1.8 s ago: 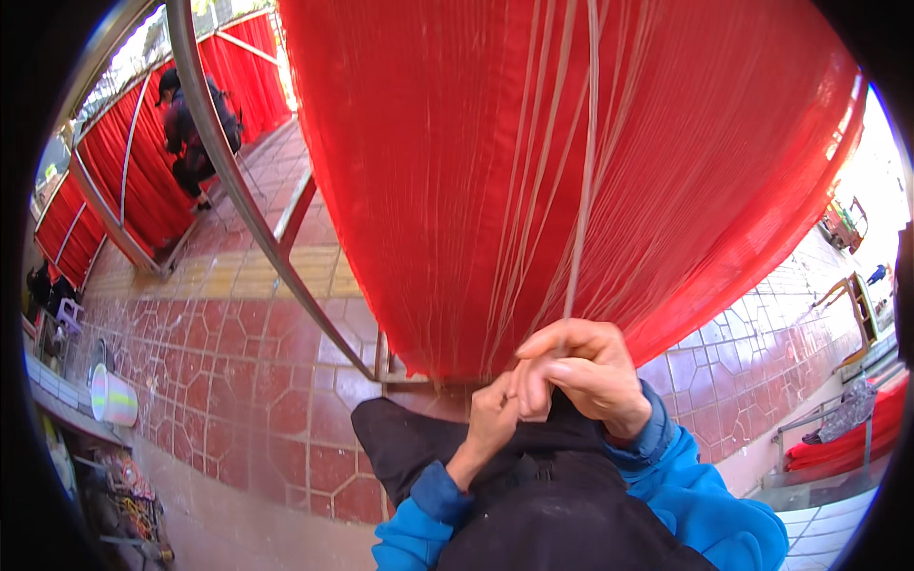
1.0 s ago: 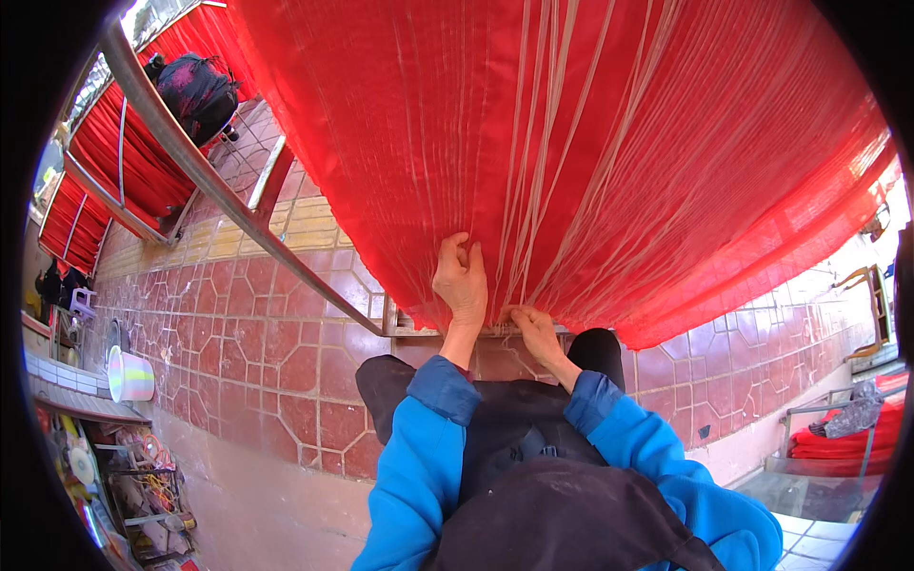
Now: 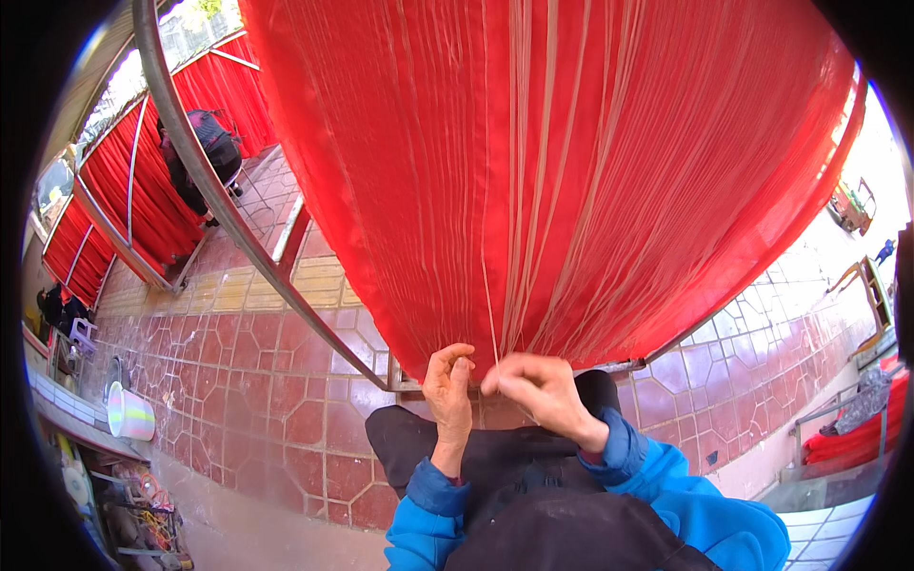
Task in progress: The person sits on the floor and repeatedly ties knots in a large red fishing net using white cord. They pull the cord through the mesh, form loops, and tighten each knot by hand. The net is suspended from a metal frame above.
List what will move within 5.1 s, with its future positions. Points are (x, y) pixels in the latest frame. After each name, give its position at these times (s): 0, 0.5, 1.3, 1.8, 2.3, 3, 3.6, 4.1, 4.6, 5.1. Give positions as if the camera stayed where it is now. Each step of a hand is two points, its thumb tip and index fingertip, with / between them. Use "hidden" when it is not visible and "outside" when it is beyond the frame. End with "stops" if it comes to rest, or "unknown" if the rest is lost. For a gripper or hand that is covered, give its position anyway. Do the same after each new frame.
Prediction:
bundle of white threads: (490, 314) (490, 270) (833, 98) (814, 96) (511, 265) hidden hidden hidden hidden hidden
bundle of white threads: hidden hidden hidden hidden hidden (462, 333) (464, 362) (467, 337) (469, 349) (477, 341)
left hand: (462, 358)/(467, 349) (494, 383)/(511, 360) (544, 432)/(573, 382) (567, 494)/(600, 412) (494, 382)/(498, 380) (463, 373)/(463, 371) (466, 392)/(467, 388) (458, 366)/(460, 362) (462, 373)/(466, 371) (470, 357)/(479, 354)
right hand: (504, 382)/(494, 391) (506, 412)/(492, 408) outside outside (498, 368)/(485, 369) (491, 343)/(486, 333) (464, 324)/(463, 325) (479, 342)/(478, 337) (472, 335)/(469, 338) (482, 391)/(479, 394)

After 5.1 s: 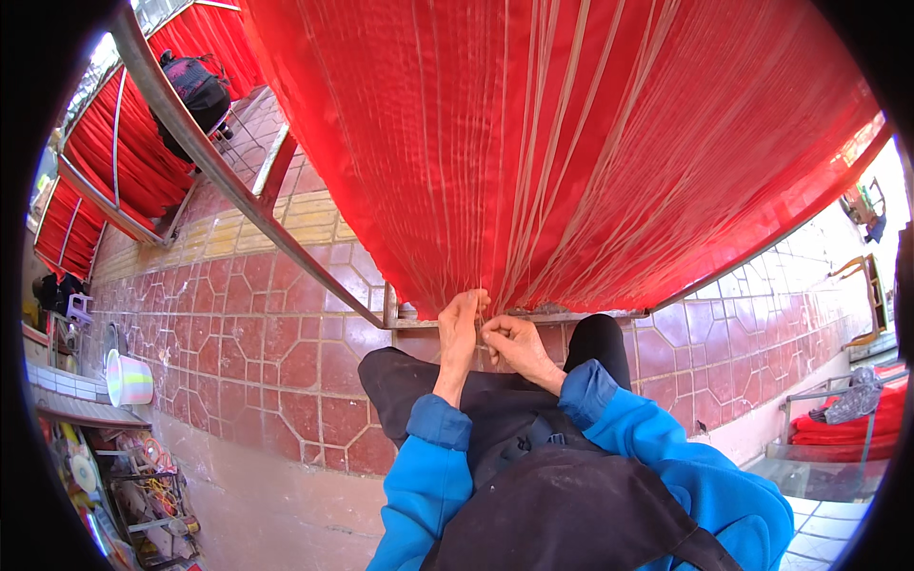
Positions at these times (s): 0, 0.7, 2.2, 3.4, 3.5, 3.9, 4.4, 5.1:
bundle of white threads: (481, 278) (485, 270) outside (642, 19) (609, 48) (531, 182) (525, 197) hidden
left hand: (473, 295)/(483, 293) (479, 333)/(489, 325) outside/(636, 280) (553, 307)/(557, 290) (534, 308)/(539, 298) (509, 357)/(501, 339) (461, 261)/(455, 257) (468, 288)/(466, 290)
right hand: (485, 333)/(482, 335) (490, 318)/(476, 326) (553, 508)/(492, 499) (626, 379)/(569, 381) (570, 327)/(529, 323) (516, 298)/(504, 291) (520, 303)/(521, 288) (490, 293)/(485, 288)

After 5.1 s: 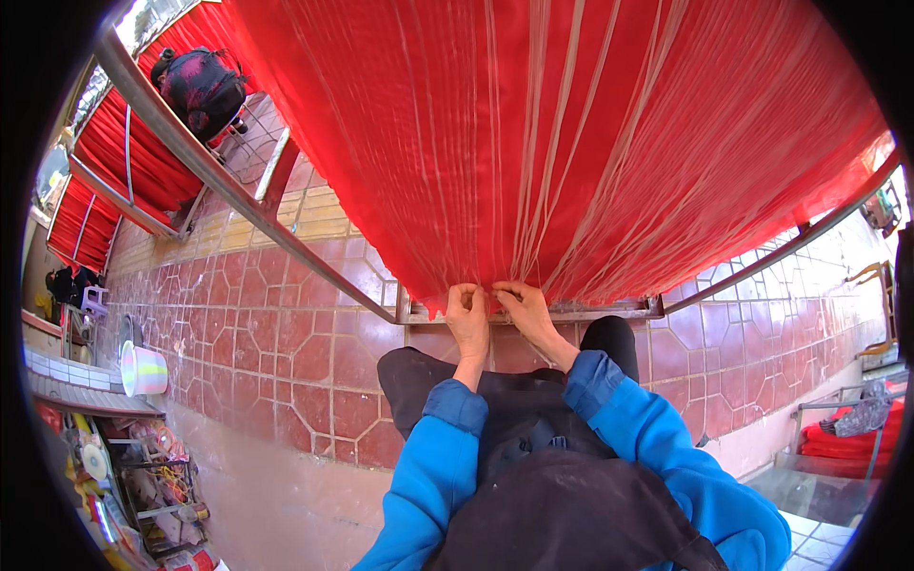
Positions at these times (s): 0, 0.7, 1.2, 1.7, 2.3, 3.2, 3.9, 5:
bundle of white threads: (477, 257) (485, 291) (482, 273) (482, 268) (486, 180) hidden (629, 95) (526, 225)
left hand: (478, 288)/(475, 290) (482, 307)/(487, 304) (490, 326)/(492, 324) (462, 319)/(483, 301) (504, 405)/(520, 389) (571, 528)/(607, 509) (571, 340)/(572, 329) (476, 270)/(469, 271)
right hand: (500, 293)/(496, 288) (494, 320)/(489, 322) (506, 302)/(493, 299) (491, 386)/(486, 387) (526, 386)/(492, 387) (818, 433)/(566, 443) (596, 372)/(565, 367) (518, 296)/(512, 287)

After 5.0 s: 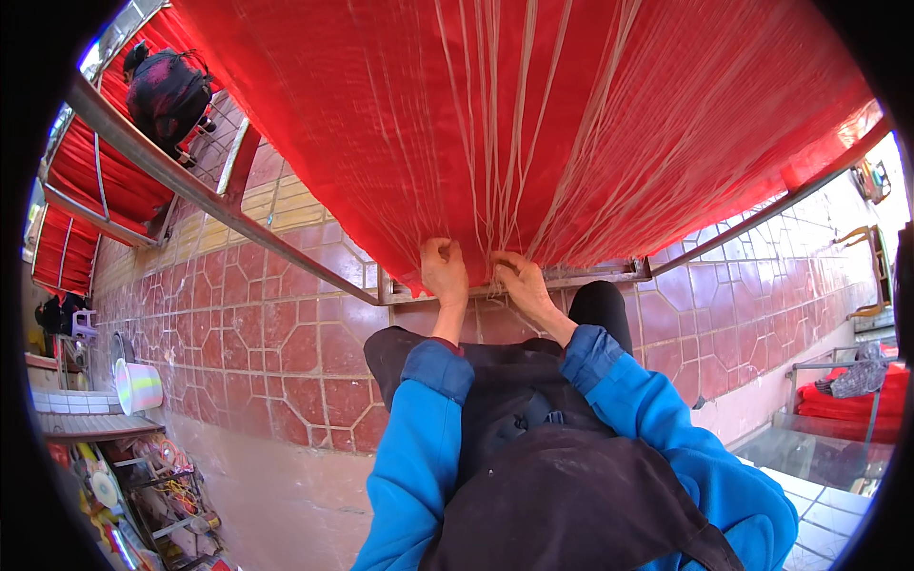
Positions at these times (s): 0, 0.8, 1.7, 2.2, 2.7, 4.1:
bundle of white threads: (440, 221) (457, 263) (462, 261) (441, 243) (444, 217) hidden
left hand: (454, 242)/(447, 244) (442, 279)/(458, 274) (468, 315)/(472, 304) (450, 311)/(464, 300) (475, 337)/(487, 324) (531, 365)/(538, 342)
right hand: (500, 266)/(493, 257) (467, 285)/(462, 288) (468, 285)/(457, 288) (468, 330)/(453, 332) (480, 297)/(451, 308) unknown

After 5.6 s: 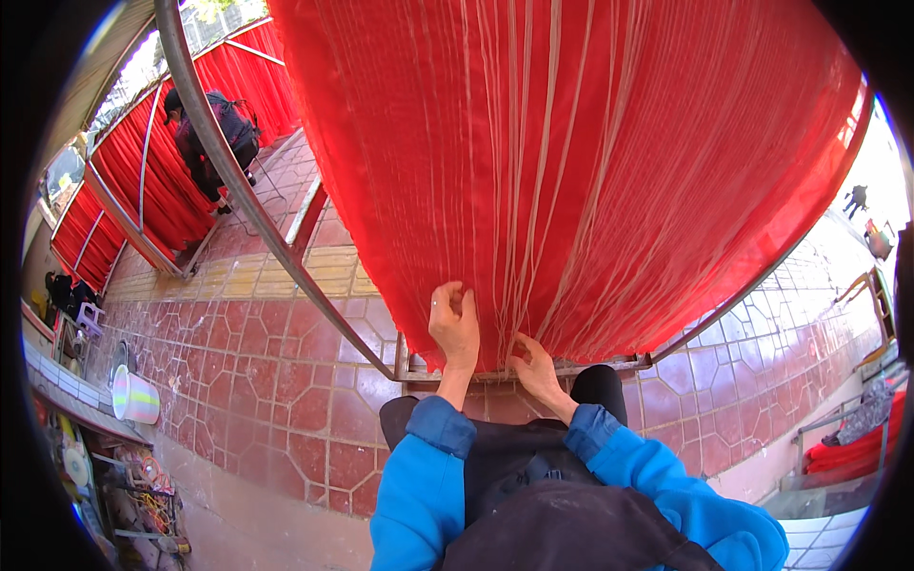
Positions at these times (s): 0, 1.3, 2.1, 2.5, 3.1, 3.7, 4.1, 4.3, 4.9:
bundle of white threads: hidden (465, 275) (462, 291) (469, 290) (455, 298) (466, 324) (479, 338) (476, 328) (476, 322)
left hand: (467, 295)/(460, 290) (456, 319)/(453, 318) (457, 319)/(449, 310) (464, 311)/(463, 311) (453, 327)/(453, 328) (452, 335)/(453, 335) (468, 345)/(470, 345) (476, 350)/(479, 349) (481, 383)/(479, 378)
right hand: (512, 357)/(516, 334) (475, 293)/(470, 285) (468, 281)/(468, 284) (479, 296)/(477, 297) (467, 318)/(468, 317) (472, 351)/(469, 352) (490, 365)/(485, 367) (488, 377)/(484, 378) (479, 355)/(471, 360)

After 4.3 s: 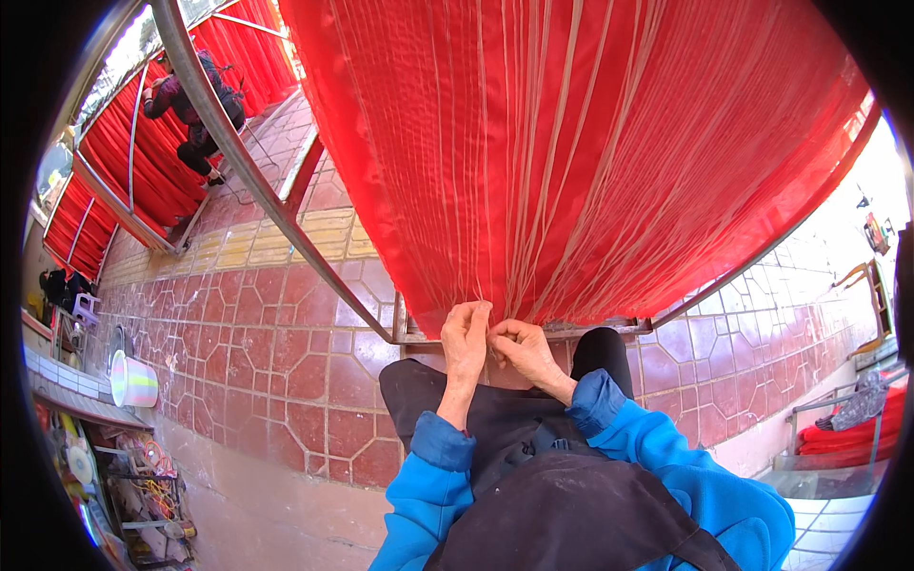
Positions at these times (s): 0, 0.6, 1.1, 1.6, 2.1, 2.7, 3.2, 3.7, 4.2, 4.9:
bundle of white threads: (480, 285) (481, 279) (479, 231) (495, 176) (460, 43) (437, 20) (643, 17) (545, 221) (531, 239) hidden
left hand: (480, 308)/(483, 308) (485, 343)/(483, 338) (479, 325)/(484, 307) (479, 353)/(489, 336) (446, 396)/(530, 324) (494, 388)/(514, 362) (580, 386)/(580, 365) (528, 361)/(523, 346) (466, 300)/(462, 289) (471, 309)/(471, 310)
right hand: (492, 337)/(488, 338) (484, 313)/(476, 319) (485, 351)/(474, 344) (513, 319)/(486, 327) (491, 446)/(472, 444) (561, 337)/(483, 313) (690, 557)/outside (536, 309)/(528, 304) (522, 306)/(514, 301) (511, 294)/(511, 280)

